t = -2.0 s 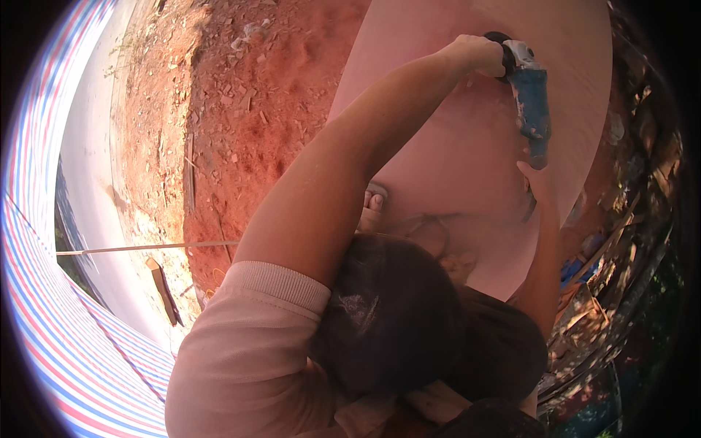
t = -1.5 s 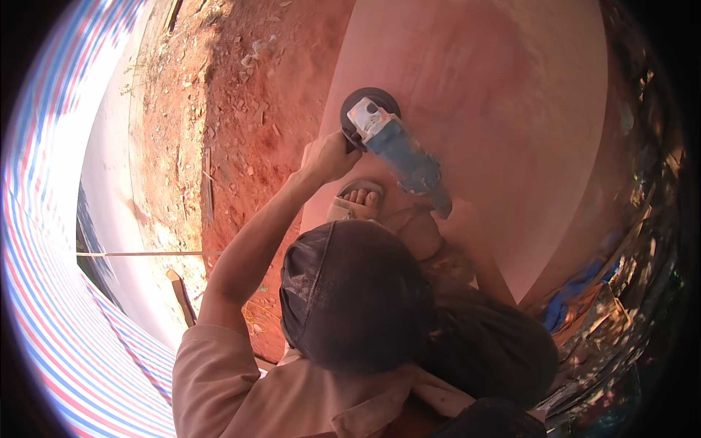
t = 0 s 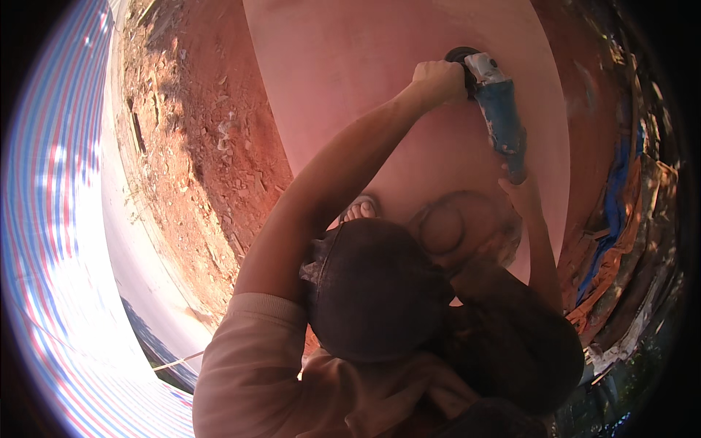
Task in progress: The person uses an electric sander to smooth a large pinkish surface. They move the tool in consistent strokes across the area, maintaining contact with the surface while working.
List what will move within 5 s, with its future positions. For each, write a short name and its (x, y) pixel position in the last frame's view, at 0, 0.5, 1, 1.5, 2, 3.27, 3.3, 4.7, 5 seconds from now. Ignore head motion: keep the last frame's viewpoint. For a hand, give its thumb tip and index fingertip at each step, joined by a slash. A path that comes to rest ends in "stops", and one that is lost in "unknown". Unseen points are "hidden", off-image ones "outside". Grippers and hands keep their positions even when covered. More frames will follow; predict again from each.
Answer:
blue and silver corded disc sander: (497, 107) (373, 139) (508, 119) (524, 114) (399, 107) (393, 91) (402, 88) (509, 86) (526, 92)
left hand: (464, 96)/(447, 90) (343, 148)/(334, 151) (481, 108)/(470, 104) (495, 109)/(485, 101) (367, 125)/(359, 134) (370, 100)/(359, 111) (374, 98)/(362, 109) (473, 82)/(462, 81) (495, 88)/(482, 82)
right hand: (501, 183)/(504, 173) (429, 193)/(430, 176) (518, 186)/(527, 166) (531, 182)/(538, 165) (463, 146)/(461, 126) (467, 132)/(468, 125) (469, 132)/(471, 124) (534, 148)/(539, 136) (541, 158)/(548, 143)

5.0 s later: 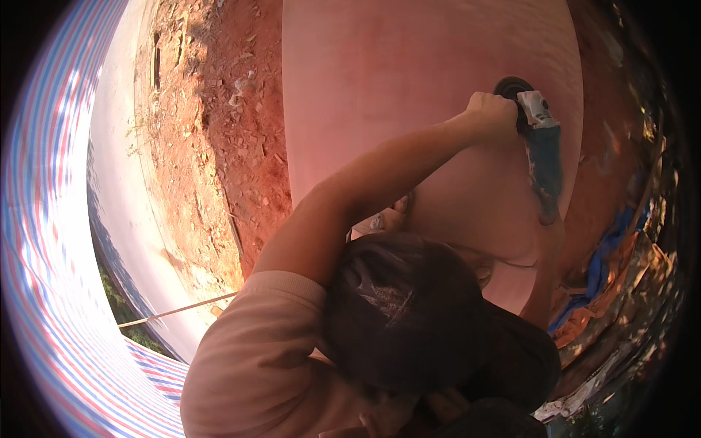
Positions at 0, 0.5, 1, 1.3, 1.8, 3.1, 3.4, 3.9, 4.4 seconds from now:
blue and silver corded disc sander: (543, 147) (375, 98) (494, 110) (379, 106) (454, 90) (371, 136) (423, 119) (416, 64) (384, 62)
left hand: (514, 135)/(502, 125) (338, 105)/(330, 112) (450, 106)/(444, 101) (341, 117)/(337, 120) (405, 83)/(400, 81) (330, 136)/(327, 139) (376, 113)/(371, 115) (377, 56)/(366, 55) (344, 58)/(338, 58)
right hand: (537, 214)/(548, 201) (441, 149)/(447, 136) (510, 180)/(524, 169) (442, 163)/(454, 147) (470, 163)/(487, 155) (421, 195)/(432, 178) (447, 190)/(461, 171) (439, 141)/(455, 134) (413, 137)/(430, 132)

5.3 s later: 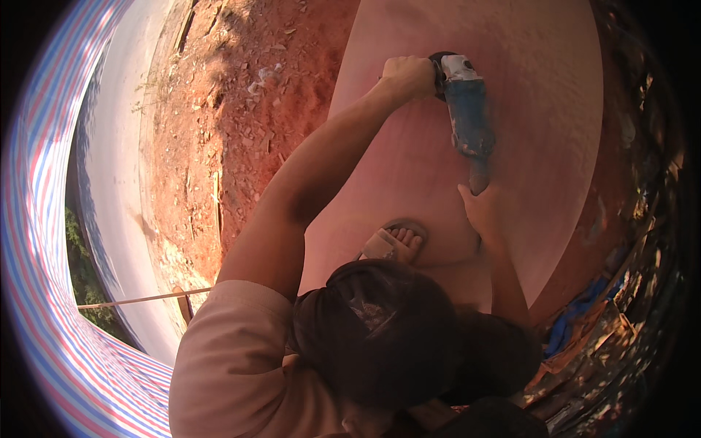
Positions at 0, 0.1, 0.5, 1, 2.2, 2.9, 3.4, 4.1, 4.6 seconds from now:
blue and silver corded disc sander: (467, 107) (434, 102) (463, 105) (482, 118) (460, 102) (431, 75) (448, 74) (407, 107) (534, 205)
left hand: (429, 88)/(422, 83) (394, 90)/(387, 85) (423, 84)/(420, 80) (442, 98)/(437, 93) (431, 75)/(423, 69) (399, 49)/(396, 46) (413, 47)/(413, 45) (379, 83)/(371, 81) (525, 166)/(524, 159)
right hand: (461, 187)/(474, 189) (442, 183)/(457, 181) (460, 183)/(476, 179) (475, 196)/(486, 193) (438, 180)/(446, 180) (421, 151)/(431, 147) (435, 152)/(445, 149) (405, 189)/(416, 184) (480, 249)/(484, 251)

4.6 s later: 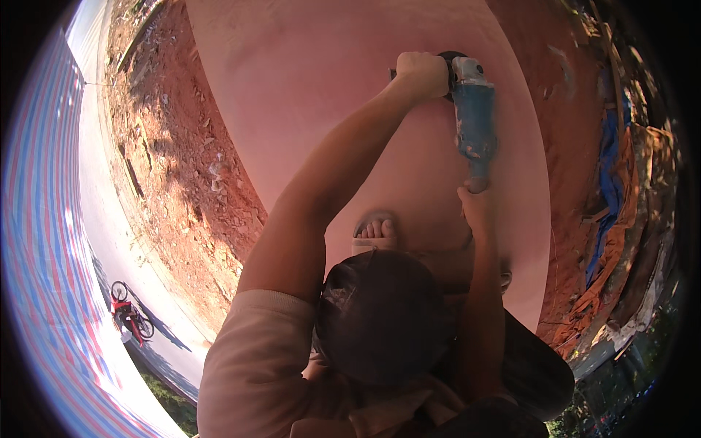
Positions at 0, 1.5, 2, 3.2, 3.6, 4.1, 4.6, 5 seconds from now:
blue and silver corded disc sander: (474, 111) (377, 122) (382, 117) (486, 100) (423, 70) (458, 77) (477, 92) (478, 92)
left hand: (435, 86)/(431, 81) (347, 106)/(332, 106) (349, 99)/(336, 98) (448, 69)/(442, 66) (381, 52)/(375, 49) (416, 48)/(413, 47) (450, 60)/(438, 53) (457, 65)/(441, 56)
right hand: (459, 187)/(465, 185) (411, 207)/(414, 200) (412, 202)/(418, 197) (469, 183)/(475, 182) (437, 160)/(442, 157) (456, 164)/(462, 161) (468, 175)/(474, 172) (464, 177)/(469, 170)

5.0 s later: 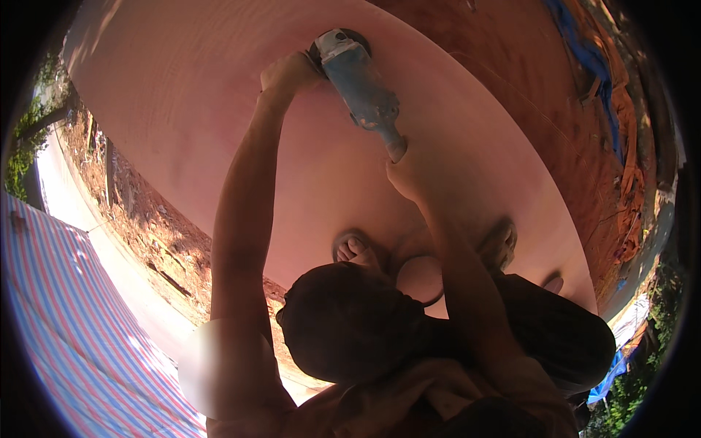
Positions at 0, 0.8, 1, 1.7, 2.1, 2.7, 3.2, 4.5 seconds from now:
blue and silver corded disc sander: (356, 80) (366, 49) (430, 85) (376, 46) (449, 107) (432, 93) (424, 84) (364, 81)
left hand: (323, 72)/(310, 73) (336, 31)/(323, 31) (392, 54)/(383, 53) (353, 30)/(332, 34) (413, 73)/(404, 68) (398, 61)/(389, 58) (394, 54)/(381, 51) (337, 68)/(321, 71)
right hand: (391, 163)/(395, 152) (391, 130)/(393, 121) (429, 165)/(435, 161) (397, 124)/(398, 118) (436, 186)/(440, 180) (423, 176)/(428, 172) (425, 167)/(428, 160) (389, 161)/(394, 157)

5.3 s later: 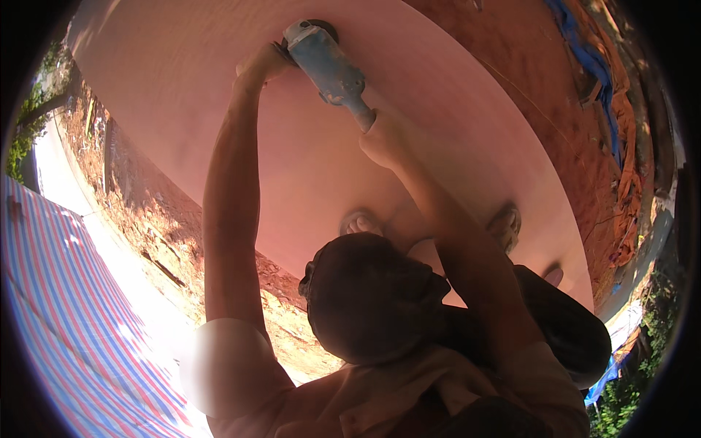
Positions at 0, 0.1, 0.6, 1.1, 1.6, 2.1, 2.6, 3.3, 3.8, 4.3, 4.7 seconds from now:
blue and silver corded disc sander: (325, 66) (325, 67) (474, 114) (302, 81) (295, 86) (363, 50) (443, 41) (288, 84) (433, 63) (415, 82) (283, 45)
left hand: (304, 60)/(286, 64) (301, 62)/(283, 66) (433, 88)/(432, 86) (268, 86)/(262, 93) (267, 86)/(257, 94) (333, 45)/(320, 49) (398, 27)/(391, 25) (259, 83)/(249, 92) (397, 36)/(387, 36) (379, 60)/(368, 60) (258, 42)/(246, 49)
right hand: (363, 132)/(368, 123) (362, 136)/(366, 128) (459, 190)/(461, 187) (361, 132)/(364, 126) (352, 142)/(353, 130) (408, 121)/(409, 115) (456, 123)/(457, 119) (347, 133)/(346, 126) (429, 142)/(434, 143) (424, 154)/(428, 150) (329, 102)/(331, 96)

